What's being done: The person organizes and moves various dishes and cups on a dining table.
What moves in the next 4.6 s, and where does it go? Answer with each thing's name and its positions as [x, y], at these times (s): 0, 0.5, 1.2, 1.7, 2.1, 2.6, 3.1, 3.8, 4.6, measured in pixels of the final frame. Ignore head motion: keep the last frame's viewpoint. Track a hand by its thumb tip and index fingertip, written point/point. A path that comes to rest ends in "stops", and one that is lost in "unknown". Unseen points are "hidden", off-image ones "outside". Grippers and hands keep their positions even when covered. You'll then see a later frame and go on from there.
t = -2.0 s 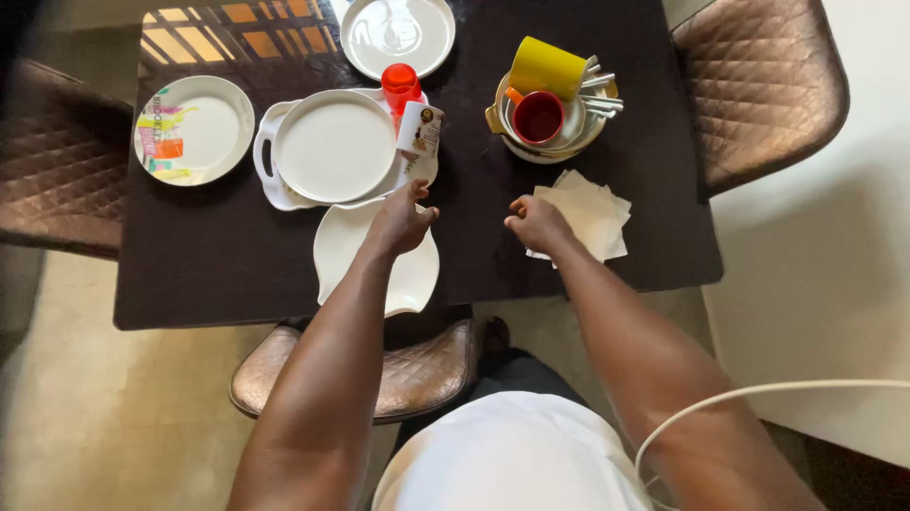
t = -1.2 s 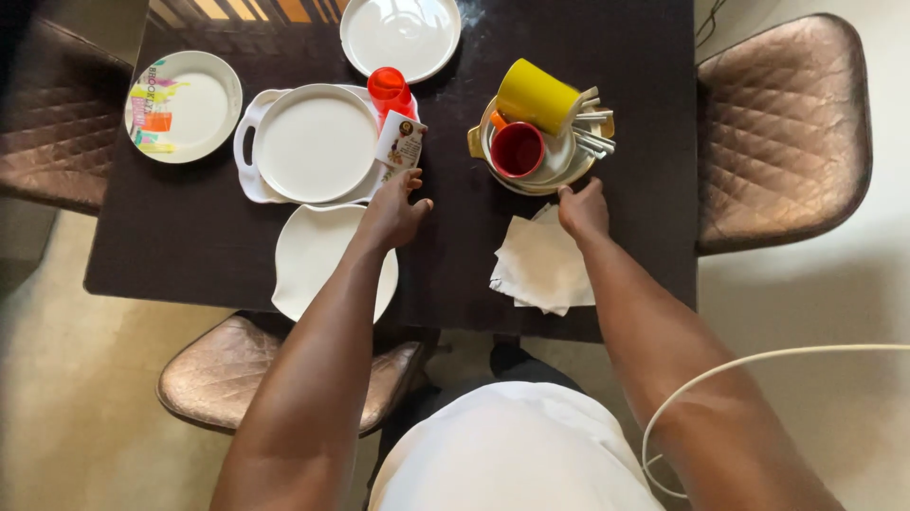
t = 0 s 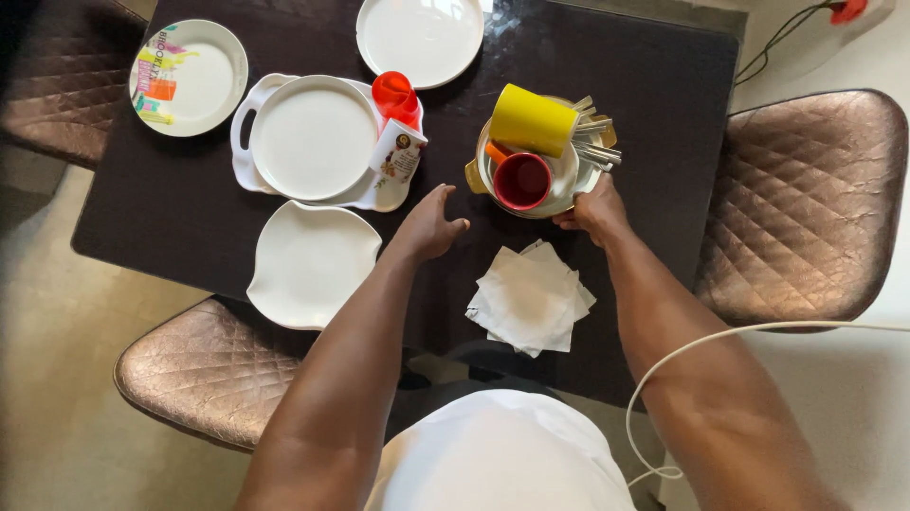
pot stacked with mugs and cutlery: [540, 160] [540, 159] [515, 159] [484, 156] [481, 154] stops
white printed mug: [398, 150] [398, 150] [398, 150] [398, 150] [398, 150] [398, 150] [398, 150] [398, 150] [379, 160]
left hand: [466, 224]/[449, 185] [494, 179]/[469, 161] [452, 176]/[458, 190] [426, 181]/[427, 187] [425, 182]/[428, 193] [426, 187]/[428, 199] [401, 203]/[381, 190] [309, 226]/[287, 208] [248, 175]/[253, 169]
right hand: [574, 183]/[564, 184] [583, 189]/[586, 173] [560, 182]/[568, 162] [528, 174]/[535, 156] [524, 172]/[531, 153] [520, 167]/[524, 150] [520, 161]/[520, 164] [348, 132]/[352, 126] [354, 163]/[359, 132]

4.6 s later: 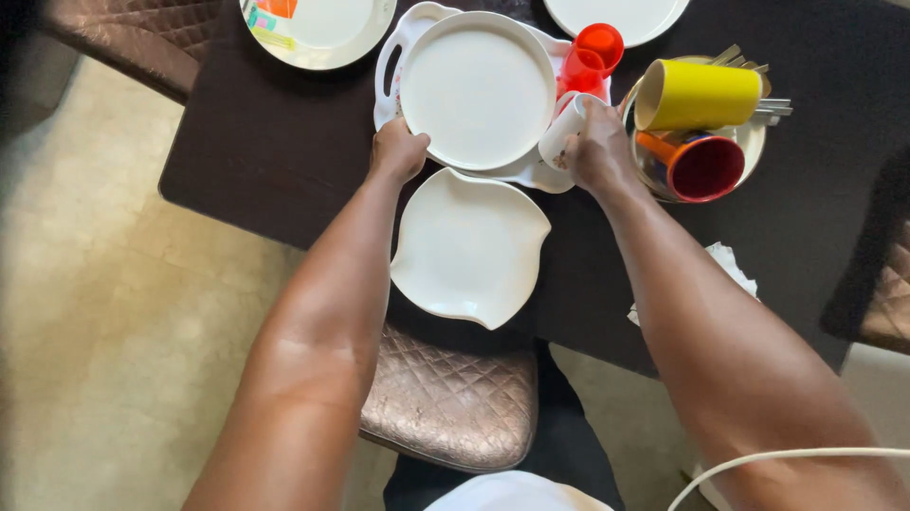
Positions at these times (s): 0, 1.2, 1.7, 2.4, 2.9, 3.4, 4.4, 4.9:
large round white rimmed plate: [476, 91] [465, 93] [465, 96] [447, 96] [421, 82] [410, 68] [461, 146] [472, 264]
left hand: [422, 136]/[419, 127] [398, 125]/[394, 125] [400, 126]/[398, 123] [391, 127]/[399, 118] [348, 127]/[351, 100] [327, 118]/[332, 90] [345, 202]/[365, 166] [313, 335]/[368, 286]
right hand: [572, 140]/[582, 102] [546, 149]/[549, 149] [553, 165]/[566, 136] [519, 182]/[520, 169] [497, 177]/[480, 120] [481, 159]/[474, 98] [592, 163]/[540, 130] [655, 321]/[558, 291]

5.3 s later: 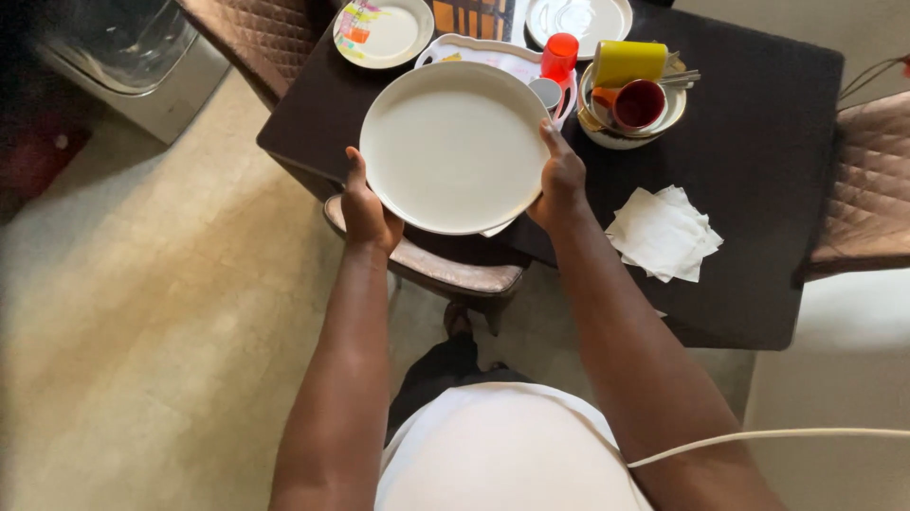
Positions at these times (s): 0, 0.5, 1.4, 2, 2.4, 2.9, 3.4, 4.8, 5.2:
large round white rimmed plate: [456, 148] [370, 177] [159, 222] [77, 258] [37, 226] [42, 159] [15, 121] outside outside
left hand: [347, 150]/[388, 137] [258, 198]/[303, 173] [51, 259]/[92, 236] outside/[17, 288] outside outside outside outside outside
right hand: [546, 122]/[521, 116] [453, 137]/[445, 139] [223, 178]/[231, 178] [133, 198]/[156, 201] [88, 165]/[107, 167] [91, 100]/[97, 96] [61, 66]/[71, 62] outside outside

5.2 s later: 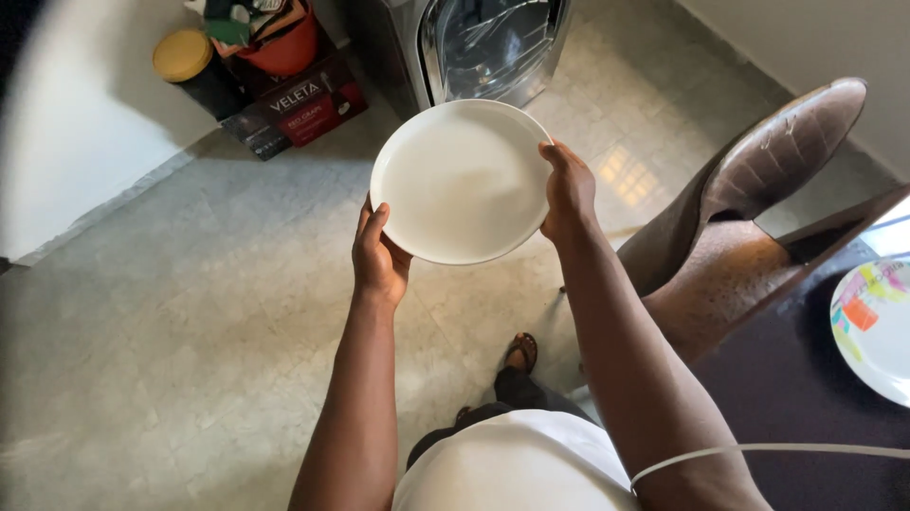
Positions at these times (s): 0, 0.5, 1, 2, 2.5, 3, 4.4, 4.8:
large round white rimmed plate: [464, 182] [554, 97] [592, 38] outside outside outside outside outside
left hand: [384, 205]/[383, 181] [482, 103]/[477, 87] [513, 20]/[524, 12] outside outside outside outside outside
right hand: [545, 146]/[539, 134] [644, 69]/[632, 69] [681, 26]/[675, 23] outside outside outside outside outside

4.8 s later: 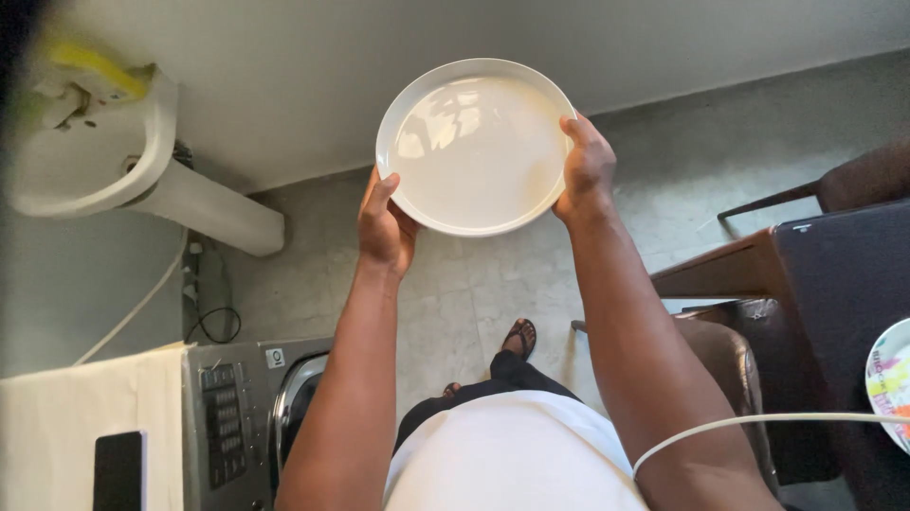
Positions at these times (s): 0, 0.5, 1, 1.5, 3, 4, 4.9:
large round white rimmed plate: [476, 146] [585, 88] [665, 34] outside outside hidden hidden
left hand: [395, 175]/[400, 141] [504, 97]/[504, 74] [584, 21]/[595, 4] outside outside unknown
right hand: [569, 118]/[553, 100] [687, 73]/[667, 54] [766, 36]/[754, 23] outside outside unknown

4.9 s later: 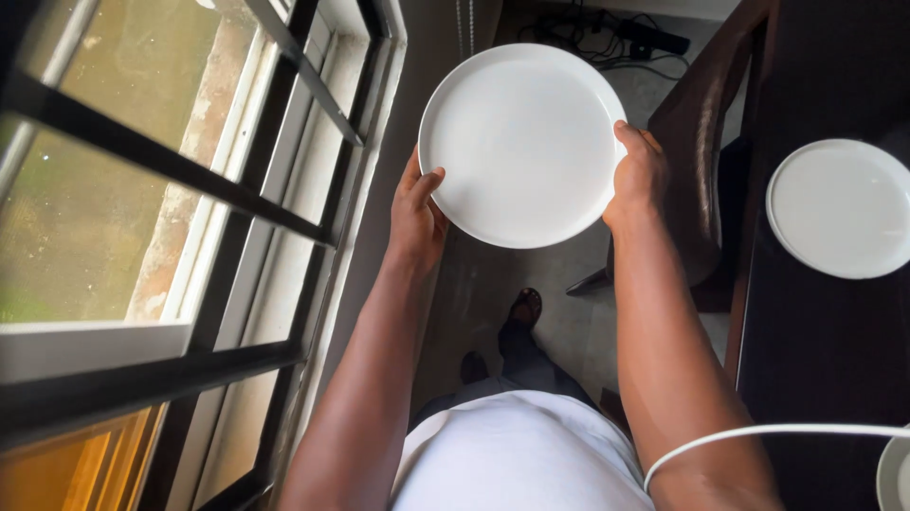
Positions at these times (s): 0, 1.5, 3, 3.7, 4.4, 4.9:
large round white rimmed plate: [522, 145] outside [718, 57] [734, 86] [752, 68] [832, 40]
left hand: [441, 173]/[432, 135] outside [677, 46]/[685, 45] [700, 68]/[714, 69] [717, 52]/[733, 51] [791, 19]/[811, 19]
right hand: [624, 123]/[610, 119] outside [762, 61]/[768, 64] [765, 96]/[773, 98] [788, 83]/[792, 87] [875, 60]/[878, 62]

